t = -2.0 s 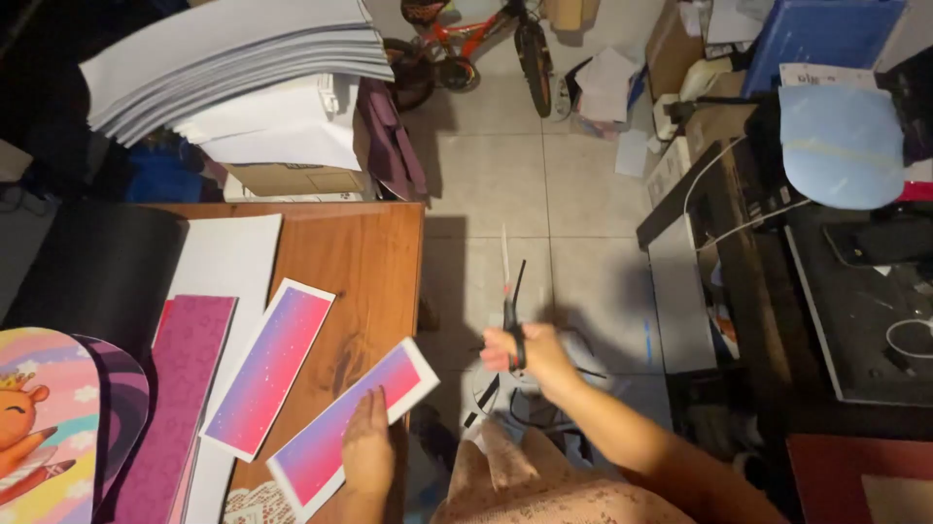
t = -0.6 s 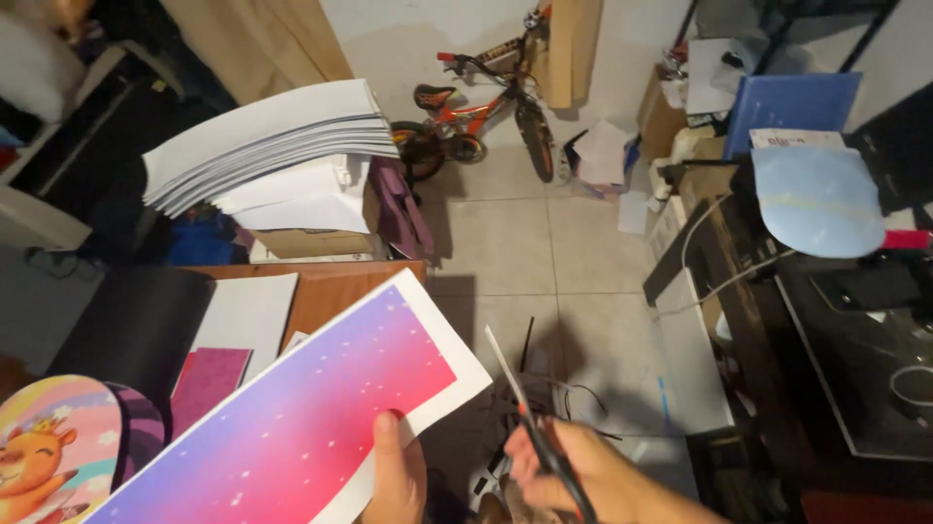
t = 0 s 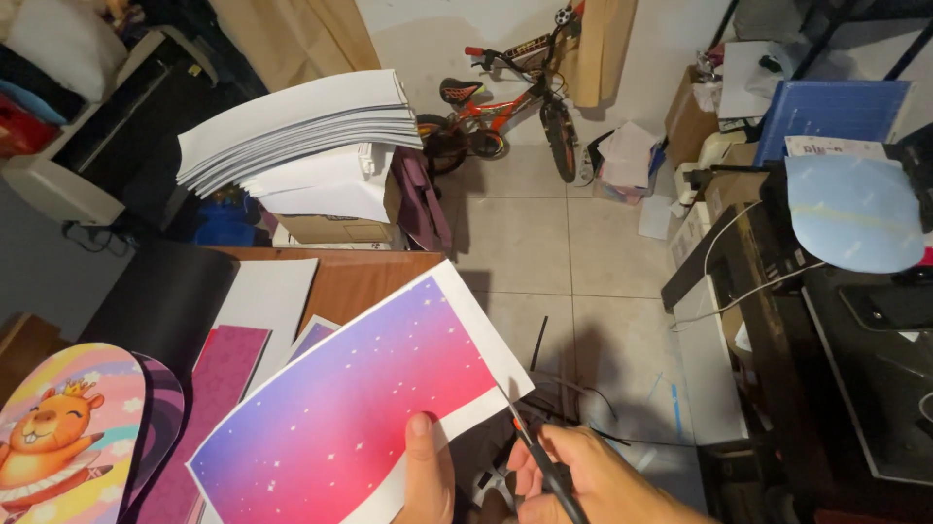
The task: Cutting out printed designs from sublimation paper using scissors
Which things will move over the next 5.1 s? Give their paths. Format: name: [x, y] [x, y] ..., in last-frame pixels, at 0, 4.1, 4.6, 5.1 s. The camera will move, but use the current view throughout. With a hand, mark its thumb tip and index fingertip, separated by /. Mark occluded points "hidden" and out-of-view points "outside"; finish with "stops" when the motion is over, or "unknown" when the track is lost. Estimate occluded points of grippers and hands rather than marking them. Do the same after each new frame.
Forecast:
pink and purple starry printed sheet: [357, 408] hidden hidden [433, 410]
black-handled scissors: [531, 442] [571, 398] [579, 409] [638, 329]
right hand: [521, 512]/[519, 475] [558, 436]/[555, 449] [542, 425]/[533, 419] [593, 356]/[580, 364]

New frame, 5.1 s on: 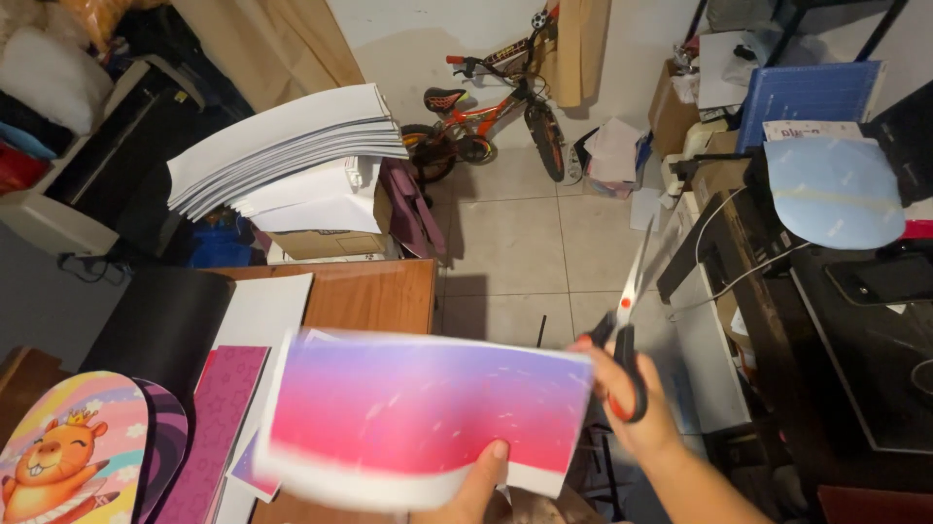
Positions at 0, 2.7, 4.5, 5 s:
black-handled scissors: [624, 320] [540, 413] [565, 397] [569, 396]
right hand: [582, 350]/[571, 359] [519, 466]/[541, 453] [524, 426]/[518, 408] [555, 435]/[547, 427]

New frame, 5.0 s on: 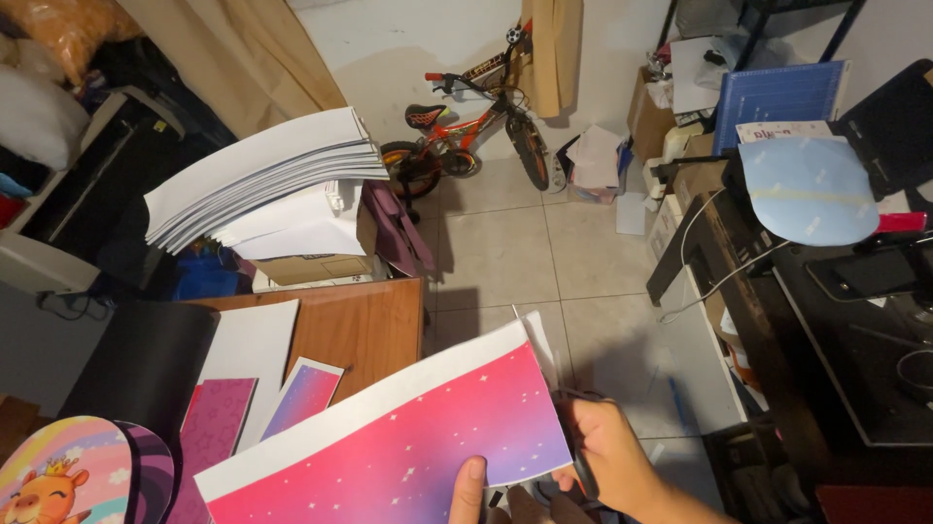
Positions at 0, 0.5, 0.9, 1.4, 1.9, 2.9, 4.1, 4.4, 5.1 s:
pink and purple starry printed sheet: hidden [373, 412] [307, 354] [300, 355] [324, 369] [360, 387] [392, 398] [389, 404] [419, 412]
black-handled scissors: [566, 419] [552, 408] [544, 447] [540, 447] [538, 452] [540, 450] [547, 447] [551, 453] [548, 444]
right hand: [554, 461]/[544, 453] [538, 449]/[555, 460] [553, 520]/[566, 501] [538, 502]/[581, 490] [534, 510]/[565, 492] [512, 493]/[547, 503] [541, 486]/[536, 494] [524, 486]/[533, 487] [518, 478]/[534, 481]

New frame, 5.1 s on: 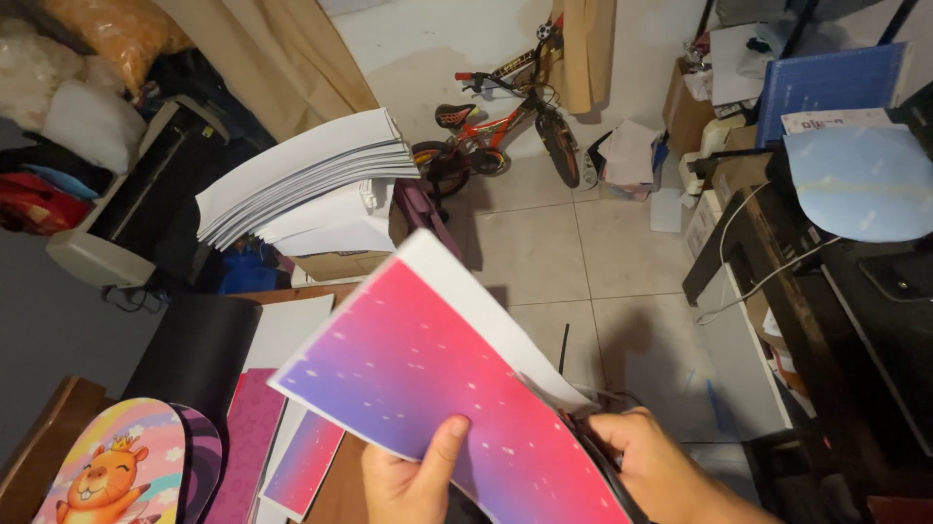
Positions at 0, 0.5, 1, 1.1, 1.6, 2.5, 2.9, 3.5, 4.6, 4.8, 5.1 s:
pink and purple starry printed sheet: [455, 400] [469, 401] [494, 403] [496, 403] [506, 401] [518, 395] [528, 396] [538, 405] [597, 411] [564, 352] [532, 332]
black-handled scissors: [583, 437] [586, 427] [585, 418] [584, 416] [589, 410] [587, 395] [589, 385] [588, 378] [620, 272] [683, 211] [697, 295]
left hand: [461, 420]/[454, 407] [475, 417]/[466, 399] [497, 420]/[486, 396] [486, 426]/[459, 402] [472, 385]/[478, 410] [494, 387]/[493, 418] [505, 390]/[493, 432] [515, 402]/[490, 450] [580, 371]/[575, 384] [485, 337]/[533, 349] [519, 374]/[510, 342]
right hand: [552, 468]/[569, 472] [575, 452]/[592, 464] [574, 443]/[584, 454] [573, 443]/[587, 453] [570, 430]/[569, 426] [568, 422]/[569, 424] [573, 409]/[584, 419] [574, 408]/[576, 409] [602, 307]/[599, 302] [635, 255]/[640, 257] [627, 313]/[634, 314]

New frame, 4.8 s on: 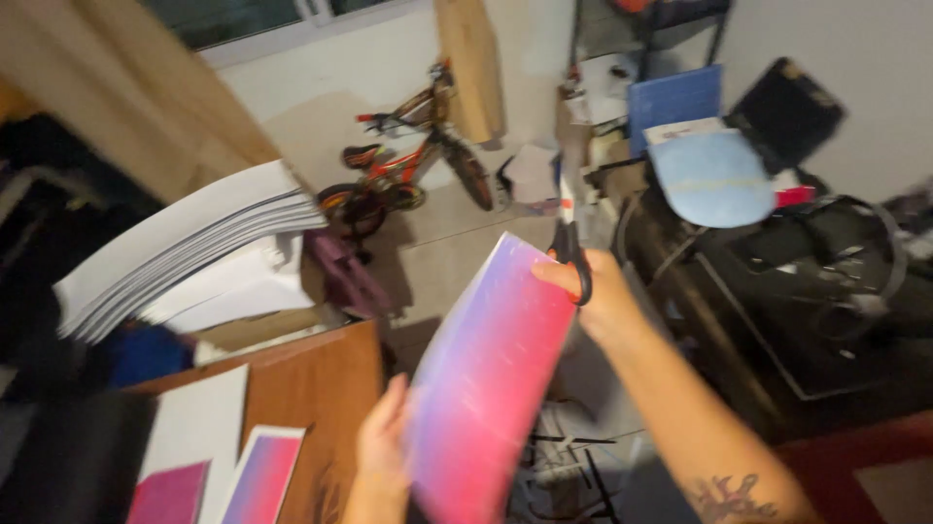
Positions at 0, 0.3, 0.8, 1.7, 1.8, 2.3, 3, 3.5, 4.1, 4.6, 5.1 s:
pink and purple starry printed sheet: [488, 381] [454, 368] [361, 372] [344, 373] [341, 374] [336, 384] [354, 390] [385, 390] [407, 402] [424, 414] [435, 417]
black-handled scissors: [569, 230] [597, 304] [566, 402] [595, 467] [594, 470] [590, 469] [588, 469] [594, 465] [597, 468] [604, 476] [605, 473]
left hand: [409, 382]/[460, 384] [446, 415]/[434, 383] [414, 398]/[386, 381] [443, 431]/[430, 454] [441, 432]/[427, 440] [438, 440]/[411, 429] [450, 449]/[426, 434] [475, 454]/[447, 423] [490, 467]/[469, 437] [501, 481]/[469, 444] [508, 487]/[466, 442]
right hand: [535, 276]/[541, 277] [540, 332]/[546, 331] [546, 455]/[541, 443] outside/[602, 510] outside/[616, 510] [590, 521]/[622, 514] [582, 519]/[627, 516] [584, 510]/[622, 503] [585, 505]/[611, 511] outside/[589, 514] [596, 519]/[583, 517]

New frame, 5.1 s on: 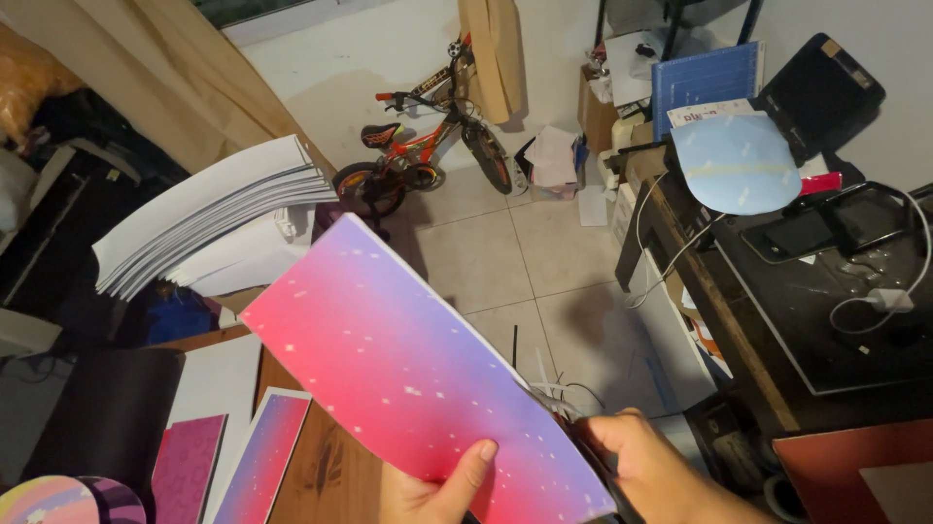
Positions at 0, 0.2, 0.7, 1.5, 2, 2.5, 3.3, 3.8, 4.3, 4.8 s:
pink and purple starry printed sheet: [423, 378] [430, 379] [416, 372] [447, 393] [458, 407] [468, 406] [484, 404] [480, 406] [489, 415] [499, 416]
black-handled scissors: [583, 440] [582, 437] [577, 434] [575, 428] [573, 430] [575, 427] [579, 415] [569, 415] [572, 415] [573, 406]
left hand: [488, 447]/[452, 403] [495, 447]/[461, 405] [426, 409]/[413, 419] [450, 412]/[439, 410] [461, 423]/[451, 433] [474, 424]/[464, 437] [494, 426]/[493, 432] [446, 390]/[454, 405] [455, 396]/[461, 397] [467, 399]/[475, 411]
right hand: [571, 482]/[557, 479] [564, 473]/[547, 469] [563, 462]/[580, 468] [547, 460]/[540, 458] [549, 462]/[534, 461] [551, 460]/[536, 455] [553, 441]/[540, 437] [554, 440]/[537, 438] [565, 435]/[549, 441] [562, 428]/[552, 435]

